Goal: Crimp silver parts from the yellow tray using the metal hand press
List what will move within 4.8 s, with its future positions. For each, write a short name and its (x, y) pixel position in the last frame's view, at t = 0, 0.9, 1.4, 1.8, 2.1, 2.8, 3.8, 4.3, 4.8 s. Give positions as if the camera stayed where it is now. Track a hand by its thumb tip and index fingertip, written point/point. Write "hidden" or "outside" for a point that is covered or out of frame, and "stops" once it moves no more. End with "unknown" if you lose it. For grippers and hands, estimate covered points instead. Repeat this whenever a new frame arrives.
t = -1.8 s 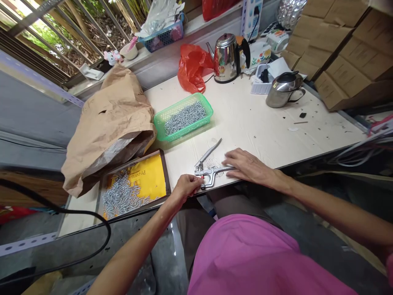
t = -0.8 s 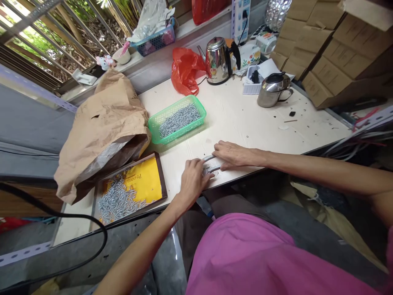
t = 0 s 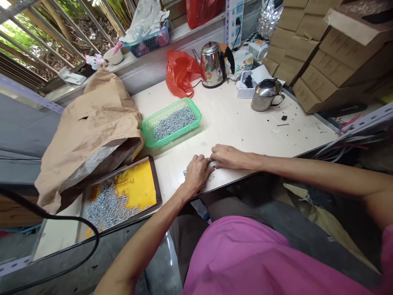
metal hand press pliers: (209, 165) (195, 171) (191, 175) (188, 179) (188, 179) (196, 174) (202, 171) (209, 166) (205, 164)
small silver part: hidden hidden hidden hidden (178, 180) (190, 185) hidden hidden hidden
left hand: (213, 168)/(210, 164) (227, 204)/(225, 194) (121, 197)/(123, 201) (125, 191)/(127, 193) (178, 181)/(178, 184) (192, 185)/(189, 194) (203, 180)/(200, 171) (213, 173)/(211, 166) (210, 171)/(209, 162)
right hand: (215, 165)/(216, 162) (191, 185)/(196, 188) unknown

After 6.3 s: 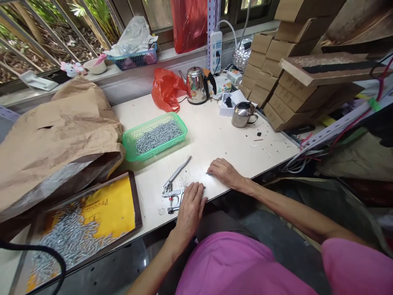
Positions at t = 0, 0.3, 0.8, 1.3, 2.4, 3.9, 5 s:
metal hand press pliers: (175, 189) (175, 189) (175, 189) (175, 189) (175, 189) (179, 191) (180, 196)
small grey scrap piece: (209, 173) (210, 175) (283, 151) (280, 161) hidden hidden hidden
left hand: (205, 199)/(206, 186) (205, 199)/(206, 186) (202, 197)/(204, 182) (200, 196)/(203, 182) (206, 201)/(208, 187) (173, 206)/(170, 213) (88, 230)/(93, 231)
right hand: (210, 171)/(210, 174) (213, 175)/(212, 178) (286, 151)/(284, 151) (280, 159)/(281, 162) unknown

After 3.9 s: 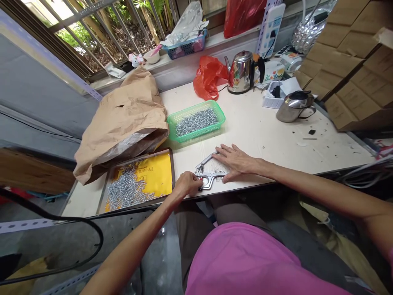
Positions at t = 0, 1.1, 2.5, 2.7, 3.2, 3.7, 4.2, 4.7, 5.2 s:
metal hand press pliers: (209, 171) (208, 176) (207, 172) (208, 172) (209, 173) (207, 172) (218, 168) (220, 166) (210, 167)
left hand: (201, 183)/(198, 188) (139, 183)/(142, 185) (203, 181)/(200, 186) (204, 181)/(200, 186) (206, 184)/(201, 188) (208, 183)/(199, 189) (223, 176)/(222, 159) (223, 171)/(221, 165) (222, 171)/(224, 163)
right hand: (223, 183)/(212, 156) (223, 181)/(214, 160) (222, 182)/(213, 157) (222, 182)/(212, 157) (224, 181)/(214, 156) (221, 175)/(211, 157) (223, 176)/(216, 155) (226, 169)/(228, 164) (226, 171)/(223, 159)

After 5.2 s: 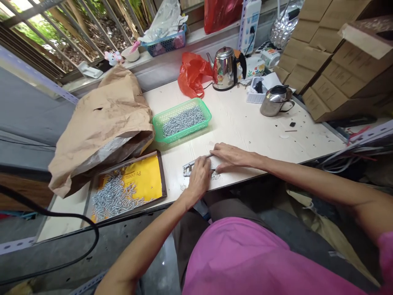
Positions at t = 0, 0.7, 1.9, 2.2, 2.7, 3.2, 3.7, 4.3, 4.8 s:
metal hand press pliers: (200, 167) (196, 172) (195, 172) (198, 172) (199, 173) (198, 172) (208, 166) (208, 167) (196, 173)
small silver part: hidden hidden (185, 180) (192, 181) (193, 184) (194, 185) hidden hidden hidden
left hand: (212, 170)/(213, 162) (225, 189)/(224, 177) (188, 180)/(186, 185) (195, 179)/(191, 187) (198, 184)/(192, 193) (193, 183)/(190, 191) (211, 175)/(208, 159) (213, 169)/(212, 171) (224, 183)/(225, 173)
right hand: (216, 170)/(212, 158) (189, 185)/(193, 188) (211, 173)/(213, 174) (213, 170)/(215, 172) (214, 178)/(208, 162) (214, 174)/(209, 161) (218, 174)/(214, 162) (214, 167)/(218, 168) (213, 151)/(215, 151)

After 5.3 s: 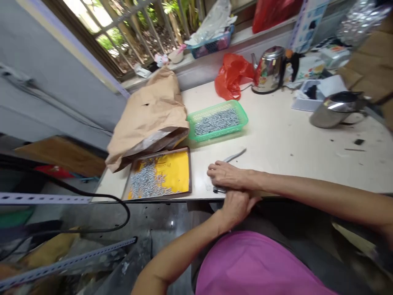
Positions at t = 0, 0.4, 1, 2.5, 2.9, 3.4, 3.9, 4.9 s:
small silver part: hidden hidden hidden (205, 181) (217, 182) (216, 184) stops
left hand: (261, 200)/(254, 188) (195, 182)/(199, 179) (168, 177)/(170, 178) (208, 182)/(205, 183) (221, 181)/(214, 185) (221, 186)/(214, 188) (222, 187)/(216, 190) (224, 189)/(215, 192)
right hand: (217, 185)/(221, 186) (205, 134)/(204, 136) (218, 151)/(217, 154) (219, 176)/(217, 174) (242, 179)/(243, 181) (243, 178)/(243, 181) (244, 179)/(243, 182) (245, 182)/(233, 158)

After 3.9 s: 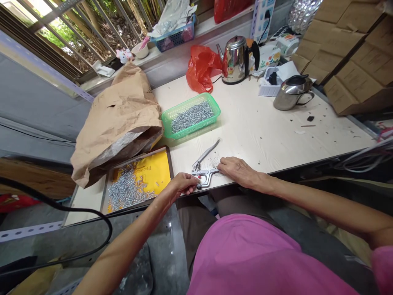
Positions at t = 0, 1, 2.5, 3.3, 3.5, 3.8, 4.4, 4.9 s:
metal hand press pliers: (205, 169) (205, 170) (217, 162) (204, 169) (198, 172) (199, 176) stops
small silver part: (199, 180) (200, 182) hidden hidden hidden (167, 114) hidden hidden
left hand: (204, 182)/(198, 186) (206, 183)/(198, 188) (220, 165)/(218, 162) (235, 188)/(230, 172) (238, 190)/(233, 174) (178, 185)/(185, 177) (155, 187)/(160, 188) (157, 189)/(160, 185)
right hand: (223, 170)/(223, 173) (225, 173)/(212, 151) (223, 162)/(221, 159) (197, 183)/(200, 184) (182, 188)/(184, 191) (170, 116)/(166, 115) (211, 169)/(207, 168) (216, 173)/(214, 173)

